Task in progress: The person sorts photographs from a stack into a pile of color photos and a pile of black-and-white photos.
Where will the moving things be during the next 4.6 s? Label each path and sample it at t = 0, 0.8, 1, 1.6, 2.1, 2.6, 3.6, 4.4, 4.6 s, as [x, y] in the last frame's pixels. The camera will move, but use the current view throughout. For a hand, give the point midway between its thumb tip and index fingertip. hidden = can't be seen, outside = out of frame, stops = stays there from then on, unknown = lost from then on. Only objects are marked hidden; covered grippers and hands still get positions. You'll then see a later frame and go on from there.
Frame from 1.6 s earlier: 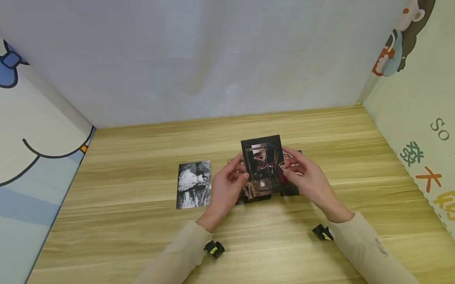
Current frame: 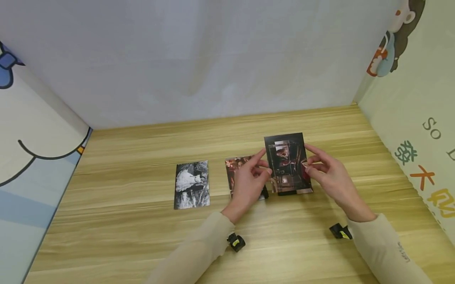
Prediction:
dark color photo of an interior scene: [287, 163] [290, 162] [289, 163] [291, 167] [290, 167] [287, 169] [287, 171] stops
left hand: [263, 158] [267, 160] [268, 160] [269, 161] [267, 163] [267, 167] [269, 177] stops
right hand: [299, 156] [302, 157] [302, 157] [302, 161] [301, 161] [298, 161] [297, 164] stops

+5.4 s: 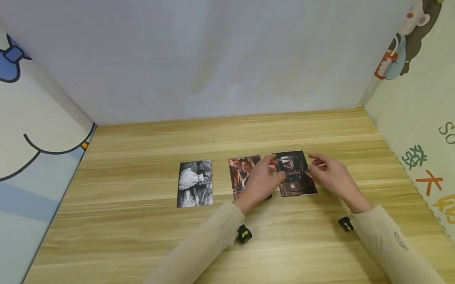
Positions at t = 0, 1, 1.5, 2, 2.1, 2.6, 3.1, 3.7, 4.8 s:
left hand: [274, 161] [243, 152] [233, 157] [232, 162] [232, 163] [232, 167] [229, 163] [227, 168] [227, 167]
right hand: [302, 159] [290, 155] [276, 159] [263, 163] [261, 163] [256, 165] [252, 164] [251, 165] [253, 161]

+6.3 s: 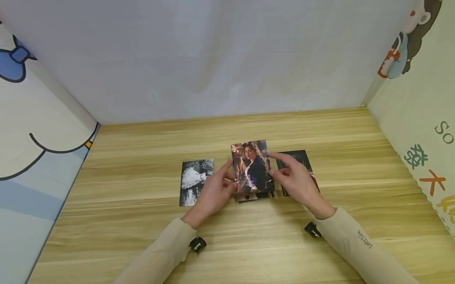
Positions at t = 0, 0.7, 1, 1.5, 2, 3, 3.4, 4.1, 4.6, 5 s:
color photo of a woman in a dark jacket: [252, 167] [257, 163] [259, 162] [267, 159] [278, 158] [292, 157] [297, 157] [299, 161] stops
left hand: [231, 169] [234, 166] [236, 165] [243, 164] [253, 159] [267, 158] [272, 158] [274, 162] stops
right hand: [265, 161] [271, 158] [273, 158] [280, 156] [290, 155] [304, 154] [309, 153] [310, 156] stops

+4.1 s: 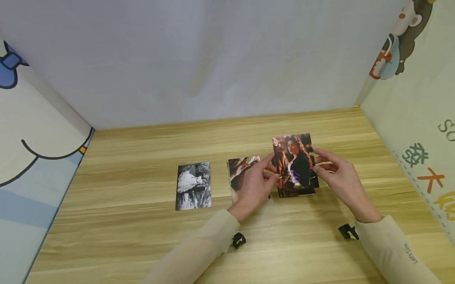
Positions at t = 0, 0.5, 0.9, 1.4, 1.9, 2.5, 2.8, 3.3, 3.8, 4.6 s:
left hand: [270, 163] [271, 164] [271, 165] [271, 167] [271, 167] [270, 169] [269, 169] [269, 170] [270, 170] [272, 174]
right hand: [306, 156] [306, 159] [306, 160] [304, 162] [303, 163] [301, 164] stops

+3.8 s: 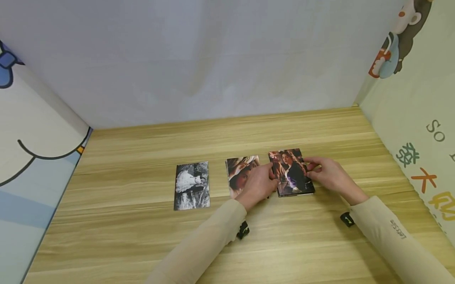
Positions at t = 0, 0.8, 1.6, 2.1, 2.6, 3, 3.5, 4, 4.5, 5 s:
left hand: [268, 169] [271, 173] [267, 166] [255, 160] [236, 159] [228, 160] [227, 165] [228, 169] [228, 172] [230, 181]
right hand: [298, 165] [298, 166] [299, 161] [299, 158] [292, 157] [279, 160] [265, 166] [259, 168] [257, 170] [258, 174]

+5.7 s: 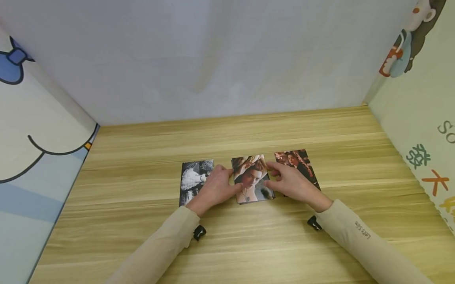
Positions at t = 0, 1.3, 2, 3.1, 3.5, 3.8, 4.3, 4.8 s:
color close-up photo of a woman with a necklace: [253, 177] [250, 173] [248, 171] [234, 170] [236, 181] [232, 181] [239, 179] [261, 179]
left hand: [235, 175] [231, 168] [230, 167] [219, 165] [215, 169] [212, 169] [216, 165] [231, 165]
right hand: [260, 170] [263, 165] [264, 161] [255, 158] [251, 160] [248, 160] [253, 159] [267, 159]

